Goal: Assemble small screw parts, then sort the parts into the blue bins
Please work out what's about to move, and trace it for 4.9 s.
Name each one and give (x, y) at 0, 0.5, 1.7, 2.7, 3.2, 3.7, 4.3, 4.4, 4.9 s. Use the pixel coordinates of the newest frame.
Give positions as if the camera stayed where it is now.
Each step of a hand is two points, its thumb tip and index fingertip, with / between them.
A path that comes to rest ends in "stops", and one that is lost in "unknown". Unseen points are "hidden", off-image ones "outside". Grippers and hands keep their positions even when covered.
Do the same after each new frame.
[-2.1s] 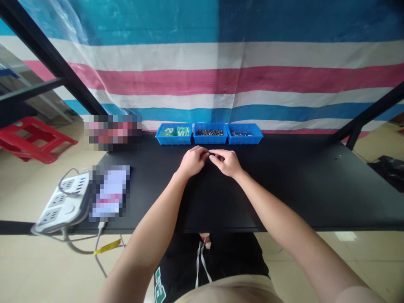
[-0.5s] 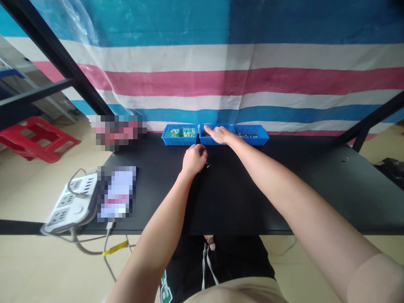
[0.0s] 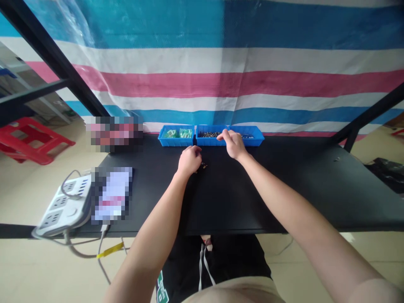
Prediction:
blue bin of brass screws: (211, 136) (211, 136) (217, 191) (211, 138) (210, 139) (211, 136) stops
left hand: (197, 154)/(202, 151) (200, 155)/(202, 149) (181, 148)/(181, 141) (177, 144)/(177, 141) (180, 145)/(180, 141) (184, 146)/(183, 142) (200, 161)/(200, 160) (201, 163)/(200, 161) (198, 157)/(203, 156)
right hand: (222, 129)/(216, 142) (215, 156)/(216, 139) (242, 190)/(238, 192) (220, 147)/(219, 147) (217, 147)/(218, 148) (216, 141)/(216, 141) (215, 157)/(213, 153) (213, 161)/(211, 157) (205, 168)/(207, 163)

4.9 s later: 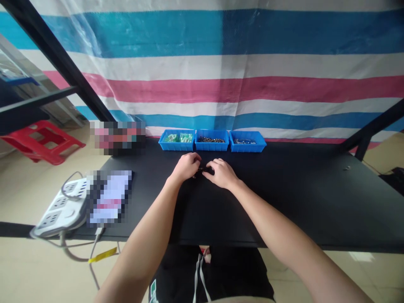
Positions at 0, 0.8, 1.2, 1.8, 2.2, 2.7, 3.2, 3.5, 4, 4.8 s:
small brass screw part: hidden (207, 164) (210, 156) (213, 157) (211, 156) (209, 156) (216, 136) hidden hidden hidden
left hand: (196, 162)/(202, 161) (203, 161)/(208, 160) (207, 159)/(209, 155) (211, 161)/(214, 158) (210, 161)/(213, 158) (207, 159)/(208, 153) (200, 154)/(200, 150) (199, 155)/(200, 151) (191, 158)/(198, 155) (199, 162)/(205, 160)
right hand: (203, 173)/(206, 169) (208, 166)/(205, 166) (213, 158)/(210, 156) (212, 157)/(215, 158) (210, 157)/(213, 157) (210, 161)/(208, 155) (220, 147)/(215, 136) (222, 143)/(220, 131) (207, 162)/(200, 159) (203, 165)/(201, 166)

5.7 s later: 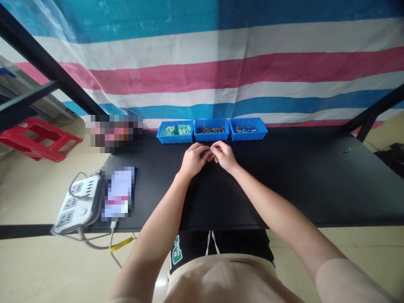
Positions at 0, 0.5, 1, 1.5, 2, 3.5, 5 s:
small brass screw part: (210, 149) (206, 146) (207, 149) (215, 127) hidden hidden hidden
left hand: (211, 152)/(211, 150) (205, 149)/(205, 147) (207, 151)/(206, 151) (202, 147)/(201, 143) (198, 147)/(199, 145) (205, 154)/(205, 152) (201, 150)/(201, 146)
right hand: (209, 146)/(212, 149) (208, 150)/(204, 146) (208, 149)/(205, 148) (218, 134)/(211, 128) (220, 136)/(215, 131) (208, 155)/(203, 150) (221, 131)/(215, 118)

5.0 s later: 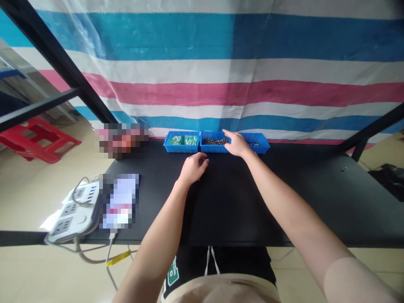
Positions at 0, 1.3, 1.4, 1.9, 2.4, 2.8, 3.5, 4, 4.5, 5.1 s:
small brass screw part: hidden hidden (208, 165) (214, 159) (210, 158) (210, 160) (210, 157) (219, 136) hidden hidden
left hand: (208, 160)/(207, 157) (202, 159)/(206, 157) (204, 161)/(208, 159) (213, 163)/(214, 160) (210, 161)/(209, 160) (209, 162)/(208, 160) (207, 159)/(205, 154) (201, 156)/(202, 155) (204, 159)/(205, 157) (213, 172)/(223, 165)
right hand: (227, 144)/(222, 131) (204, 172)/(204, 174) (207, 169)/(206, 170) (213, 159)/(214, 160) (212, 162)/(208, 158) (213, 163)/(207, 159) (216, 161)/(210, 155) (222, 145)/(217, 135) (229, 158)/(221, 152) (218, 170)/(211, 170)

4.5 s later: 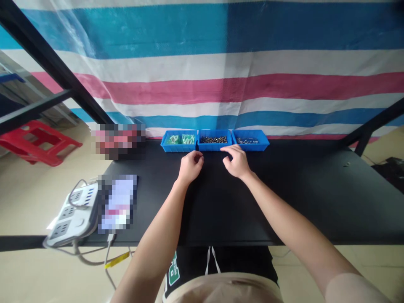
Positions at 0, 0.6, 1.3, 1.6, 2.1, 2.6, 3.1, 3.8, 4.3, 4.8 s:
left hand: (202, 158)/(203, 156) (211, 172)/(221, 164) (196, 166)/(193, 164) (198, 166)/(193, 165) (203, 158)/(209, 164) (210, 157)/(212, 155) (201, 158)/(205, 157) (195, 164)/(195, 161) (201, 160)/(202, 158) (207, 164)/(209, 157)
right hand: (227, 157)/(218, 151) (216, 170)/(209, 169) (227, 170)/(227, 172) (226, 166)/(224, 168) (223, 159)/(220, 170) (224, 155)/(220, 163) (230, 158)/(221, 158) (233, 159)/(227, 156) (248, 148)/(246, 144) (254, 143)/(257, 141)

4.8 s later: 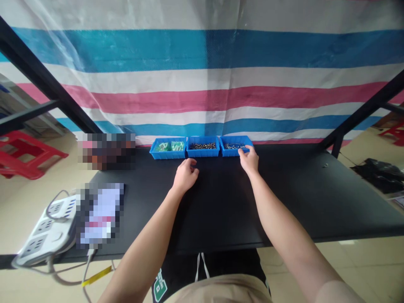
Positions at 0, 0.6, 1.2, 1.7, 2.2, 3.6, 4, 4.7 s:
blue bin for green circuit boards: (168, 148) (168, 148) (167, 150) (182, 172) (210, 164) (205, 165) stops
bunch of green circuit boards: (169, 146) (169, 146) (169, 148) (184, 171) (213, 164) (206, 176) (205, 176) (205, 179)
left hand: (195, 170)/(197, 164) (193, 168)/(192, 158) (180, 160)/(174, 153) (199, 182)/(193, 180) (224, 180)/(219, 177) (210, 180)/(197, 165) (209, 186)/(196, 165) (199, 183)/(193, 162)
right hand: (240, 149)/(243, 147) (237, 152)/(238, 150) (226, 167)/(225, 169) (215, 166)/(217, 169) (223, 162)/(223, 161) (213, 181)/(217, 162) (213, 184)/(216, 162) (215, 185)/(218, 164)

